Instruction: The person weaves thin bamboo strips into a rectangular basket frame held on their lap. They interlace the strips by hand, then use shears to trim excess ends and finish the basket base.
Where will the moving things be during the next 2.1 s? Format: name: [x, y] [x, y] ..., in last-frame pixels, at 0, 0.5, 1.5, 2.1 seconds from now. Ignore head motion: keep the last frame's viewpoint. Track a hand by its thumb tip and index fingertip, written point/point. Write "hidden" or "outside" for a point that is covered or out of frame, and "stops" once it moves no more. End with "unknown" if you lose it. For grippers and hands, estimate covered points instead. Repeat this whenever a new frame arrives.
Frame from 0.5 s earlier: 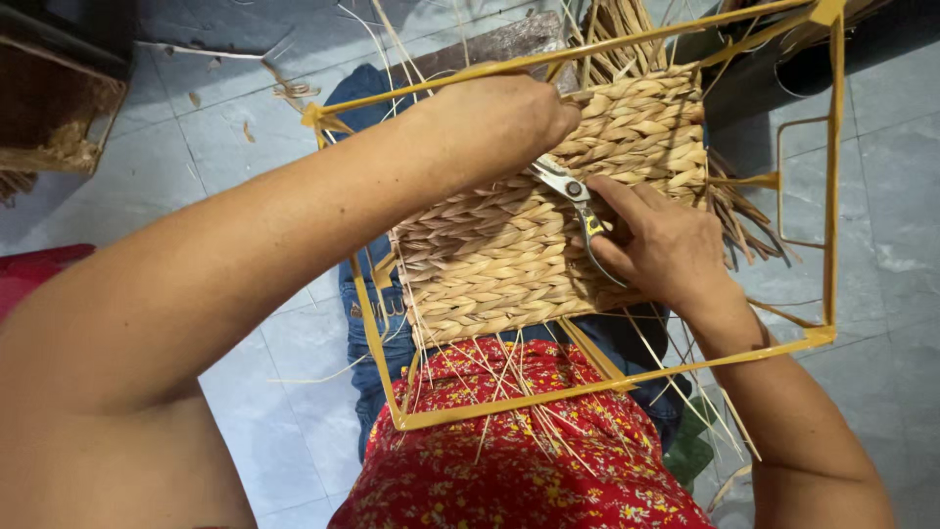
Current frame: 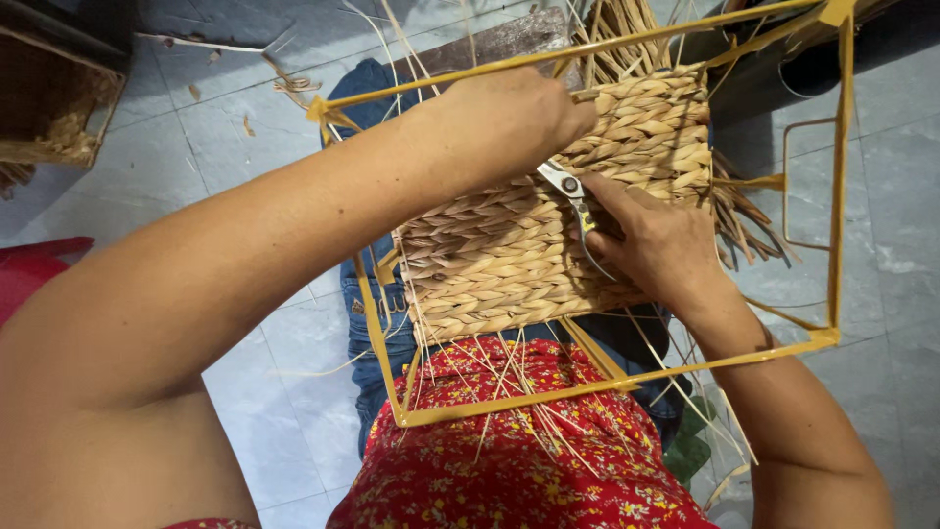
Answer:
metal shears: [574, 191] [595, 186] [600, 190] [574, 172]
left hand: [543, 139]/[555, 126] [492, 143]/[499, 142] [519, 138]/[532, 113] [530, 130]/[533, 126]
right hand: [592, 238]/[590, 179] [611, 236]/[613, 175] [615, 243]/[620, 178] [584, 222]/[590, 157]

